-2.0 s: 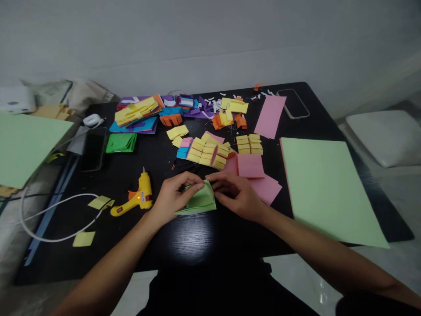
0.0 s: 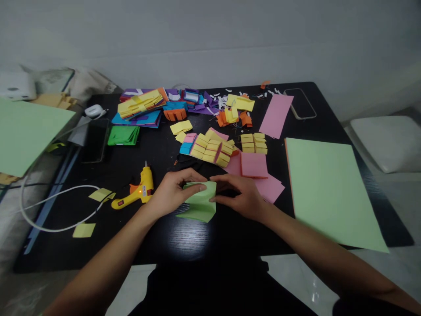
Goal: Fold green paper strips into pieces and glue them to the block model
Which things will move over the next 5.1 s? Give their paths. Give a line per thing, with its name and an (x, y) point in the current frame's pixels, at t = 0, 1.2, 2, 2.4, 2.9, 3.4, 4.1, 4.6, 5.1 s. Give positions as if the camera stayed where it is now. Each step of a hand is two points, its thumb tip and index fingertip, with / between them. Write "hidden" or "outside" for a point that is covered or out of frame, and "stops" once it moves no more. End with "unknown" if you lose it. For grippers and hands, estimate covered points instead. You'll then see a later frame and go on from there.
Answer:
folded light green paper: (200, 202) (196, 208) (197, 208) (197, 207) (197, 207) (200, 211) (200, 210) (200, 207) (199, 212)
left hand: (206, 187)/(206, 183) (206, 193)/(208, 195) (207, 191)/(207, 192) (205, 189)/(205, 190) (205, 189)/(204, 186) (209, 190)/(205, 186) (207, 187)/(207, 185) (207, 188)/(208, 188) (208, 192)/(205, 197)

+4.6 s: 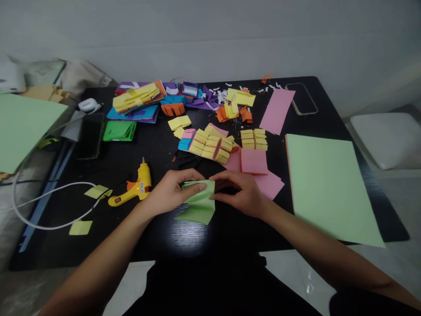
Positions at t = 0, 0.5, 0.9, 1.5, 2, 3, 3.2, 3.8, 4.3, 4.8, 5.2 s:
folded light green paper: (199, 204) (198, 209) (199, 217) (199, 220) (199, 212) (203, 212) (205, 200) (208, 197) (210, 189) (209, 180) (212, 187)
left hand: (206, 185)/(207, 184) (207, 189)/(204, 194) (208, 197)/(205, 202) (207, 202)/(205, 204) (207, 191)/(205, 194) (206, 186)/(205, 191) (201, 197)/(206, 175) (202, 185)/(192, 184) (203, 178)/(190, 174) (198, 171)/(192, 159) (205, 178)/(199, 165)
right hand: (208, 201)/(208, 181) (208, 203)/(205, 184) (208, 207)/(203, 189) (207, 211)/(201, 192) (209, 207)/(206, 187) (212, 202)/(212, 195) (217, 196)/(221, 185) (211, 192)/(225, 183) (215, 181)/(229, 173) (224, 168)/(223, 159) (213, 180)/(219, 163)

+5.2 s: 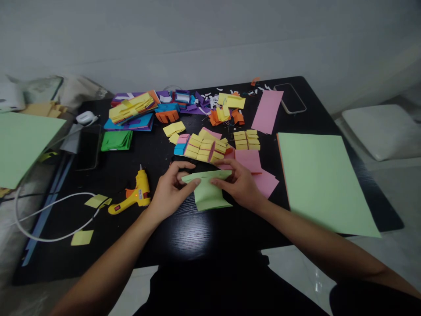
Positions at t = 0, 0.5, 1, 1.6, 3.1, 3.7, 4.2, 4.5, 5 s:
folded light green paper: (208, 189) (205, 182) (205, 190) (205, 184) (205, 176) (201, 167) (205, 178) (210, 189) (211, 186)
left hand: (201, 181)/(194, 169) (191, 168)/(197, 165) (199, 179)/(199, 170) (191, 171)/(198, 165) (199, 178)/(195, 176) (198, 174)/(189, 167) (191, 178)/(193, 161) (200, 188)/(209, 174) (203, 190)/(209, 176)
right hand: (208, 182)/(213, 165) (217, 169)/(209, 162) (216, 169)/(208, 168) (218, 166)/(209, 170) (208, 189)/(210, 176) (211, 180)/(213, 179) (212, 181)/(218, 167) (211, 177)/(217, 167) (214, 172)/(215, 166)

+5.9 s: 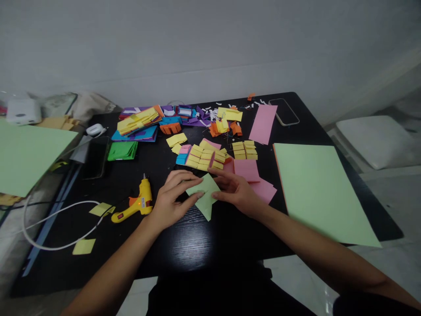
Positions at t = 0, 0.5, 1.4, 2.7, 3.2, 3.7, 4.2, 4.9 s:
folded light green paper: (205, 195) (204, 202) (205, 204) (206, 207) (201, 205) (201, 205) (210, 210) (212, 210)
left hand: (202, 193)/(204, 181) (204, 197)/(203, 191) (201, 196)/(205, 191) (202, 197)/(205, 193) (200, 191)/(200, 189) (199, 189)/(201, 187) (201, 195)/(204, 192) (201, 194)/(205, 193)
right hand: (212, 197)/(207, 170) (209, 196)/(204, 181) (207, 193)/(208, 194) (209, 194)/(210, 187) (209, 197)/(204, 186) (208, 198)/(205, 182) (209, 197)/(207, 190) (208, 194)/(207, 191)

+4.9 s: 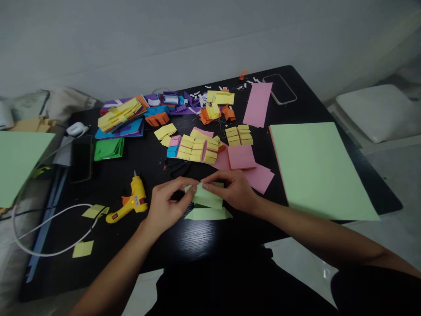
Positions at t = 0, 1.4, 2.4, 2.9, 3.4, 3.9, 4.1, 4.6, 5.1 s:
folded light green paper: (207, 202) (207, 202) (209, 212) (210, 208) (206, 204) (208, 200) (208, 198) (213, 202) (207, 197)
left hand: (194, 186)/(199, 185) (195, 187)/(199, 187) (200, 192)/(205, 193) (199, 189)/(204, 188) (196, 187)/(201, 185) (191, 177)/(198, 178) (194, 182)/(200, 174) (197, 183)/(199, 190) (194, 186)/(196, 193)
right hand: (202, 186)/(200, 183) (204, 187)/(201, 184) (203, 197)/(200, 188) (203, 195)/(201, 187) (206, 188)/(198, 184) (205, 184)/(202, 181) (206, 183)/(203, 180) (203, 187)/(200, 181) (211, 177)/(204, 177)

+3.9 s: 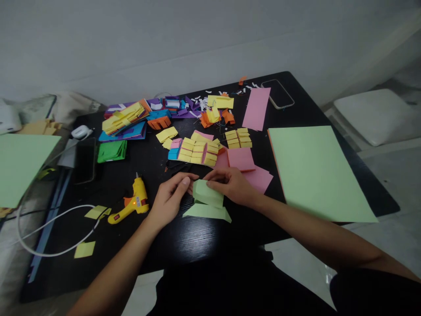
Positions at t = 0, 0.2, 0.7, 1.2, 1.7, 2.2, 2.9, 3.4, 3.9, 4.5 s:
folded light green paper: (208, 201) (208, 200) (213, 204) (208, 199) (208, 202) (210, 204) (205, 190) (206, 195) (202, 198) (200, 208)
left hand: (191, 179)/(198, 180) (195, 184)/(200, 176) (198, 184)/(199, 192) (195, 187)/(197, 195) (198, 196)/(199, 187) (202, 196)/(203, 189) (196, 184)/(197, 179) (202, 190)/(202, 185) (197, 187)/(197, 188) (198, 189)/(196, 188)
right hand: (206, 185)/(203, 183) (206, 184)/(204, 182) (203, 188)/(200, 183) (211, 178)/(204, 179) (208, 184)/(202, 185) (208, 184)/(200, 184) (205, 192)/(200, 178) (209, 185)/(203, 185) (205, 182)/(202, 177) (209, 199)/(197, 184)

